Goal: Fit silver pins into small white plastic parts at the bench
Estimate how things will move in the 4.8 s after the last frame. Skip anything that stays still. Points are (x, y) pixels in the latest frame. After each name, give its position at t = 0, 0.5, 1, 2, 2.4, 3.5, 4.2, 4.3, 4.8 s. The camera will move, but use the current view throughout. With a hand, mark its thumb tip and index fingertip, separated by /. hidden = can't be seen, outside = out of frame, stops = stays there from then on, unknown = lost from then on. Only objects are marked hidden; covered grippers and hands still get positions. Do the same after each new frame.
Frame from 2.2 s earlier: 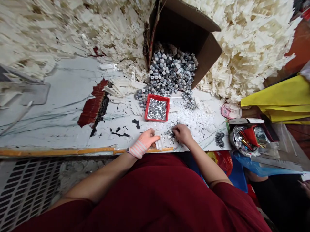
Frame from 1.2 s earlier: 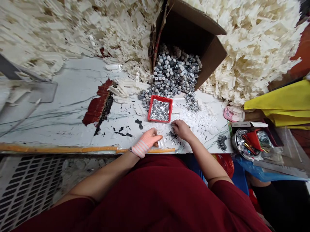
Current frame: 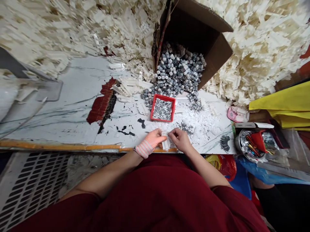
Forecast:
left hand: (168, 137)/(163, 136) (167, 137)/(162, 135) (167, 136)/(163, 135) (170, 135)/(164, 134) (172, 136)/(166, 135) (171, 135)/(168, 134) (170, 139)/(169, 135) (170, 140)/(168, 136) (170, 137)/(167, 133)
right hand: (169, 133)/(171, 136) (171, 127)/(171, 129) (170, 130)/(171, 132) (171, 128)/(172, 130) (170, 130)/(172, 132) (194, 115)/(193, 116) (170, 132)/(171, 128) (177, 122)/(177, 121) (195, 106)/(193, 106)

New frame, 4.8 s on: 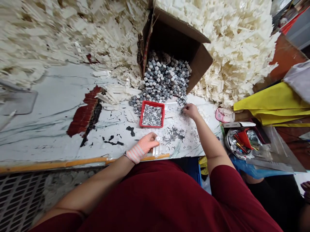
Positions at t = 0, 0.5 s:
white plastic housing: (156, 147) (158, 134)
left hand: (160, 143)/(157, 139) (162, 131)/(157, 129)
right hand: (184, 110)/(183, 110) (163, 134)/(161, 135)

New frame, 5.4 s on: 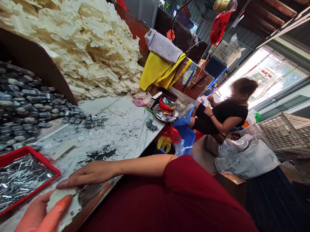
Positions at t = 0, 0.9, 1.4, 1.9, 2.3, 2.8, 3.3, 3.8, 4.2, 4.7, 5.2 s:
white plastic housing: (64, 205) (50, 210) (42, 212) (31, 208) outside outside (2, 223) hidden hidden hidden hidden
white plastic housing: hidden hidden hidden hidden hidden hidden hidden hidden hidden outside (31, 220)

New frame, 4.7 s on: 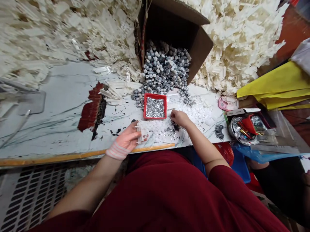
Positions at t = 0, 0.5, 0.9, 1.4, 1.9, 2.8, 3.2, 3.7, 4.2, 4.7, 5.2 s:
white plastic housing: (142, 132) (155, 132) (161, 133) (153, 141) (156, 144) (157, 139) (160, 136) (161, 136) (161, 139) (156, 139) (157, 137)
left hand: (144, 133)/(142, 125) (162, 129)/(160, 127) (163, 130)/(161, 129) (156, 138)/(153, 137) (159, 140)/(156, 138) (160, 135)/(158, 134) (162, 132)/(159, 130) (163, 132)/(159, 131) (163, 136)/(158, 134) (159, 134)/(156, 133) (159, 133)/(156, 132)
right hand: (173, 119)/(171, 117) (173, 118)/(171, 117) (165, 125)/(164, 126) (157, 133)/(157, 134) (160, 135)/(160, 135) (174, 127)/(171, 125) (163, 127)/(165, 129) (164, 128)/(164, 130) (164, 133)/(165, 135) (164, 125)/(164, 126) (169, 125)/(170, 126)

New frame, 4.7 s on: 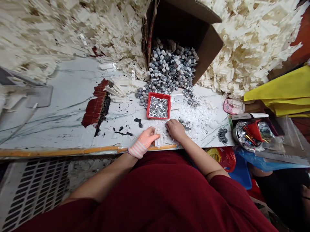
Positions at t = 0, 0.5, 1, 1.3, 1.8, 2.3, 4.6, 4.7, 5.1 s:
white plastic housing: (157, 139) (159, 138) (162, 137) (162, 138) (164, 135) (165, 137) (165, 137) (167, 136) (164, 136)
left hand: (161, 135)/(158, 133) (162, 134)/(158, 133) (164, 133)/(161, 132) (165, 133)/(161, 132) (166, 132)/(162, 131) (168, 133)/(163, 132) unknown

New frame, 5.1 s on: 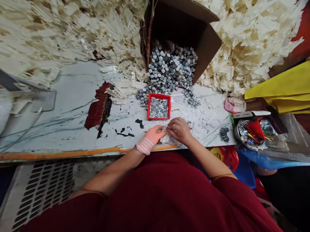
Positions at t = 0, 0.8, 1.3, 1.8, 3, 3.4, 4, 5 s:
white plastic housing: (165, 136) (164, 138) (165, 127) (161, 126) (164, 133) (162, 134) (160, 134) (163, 134)
small grey metal insert: hidden (190, 98) (173, 114) (163, 123) hidden hidden hidden hidden
left hand: (167, 133)/(167, 130) (166, 135)/(165, 132) (166, 125)/(163, 122) (165, 123)/(160, 121) (168, 129)/(166, 126) unknown
right hand: (166, 129)/(167, 131) (187, 104)/(187, 102) (173, 114)/(172, 110) (166, 125)/(164, 125) (214, 106)/(213, 103) (196, 110)/(193, 107) (181, 118)/(181, 120) (167, 134)/(172, 135)

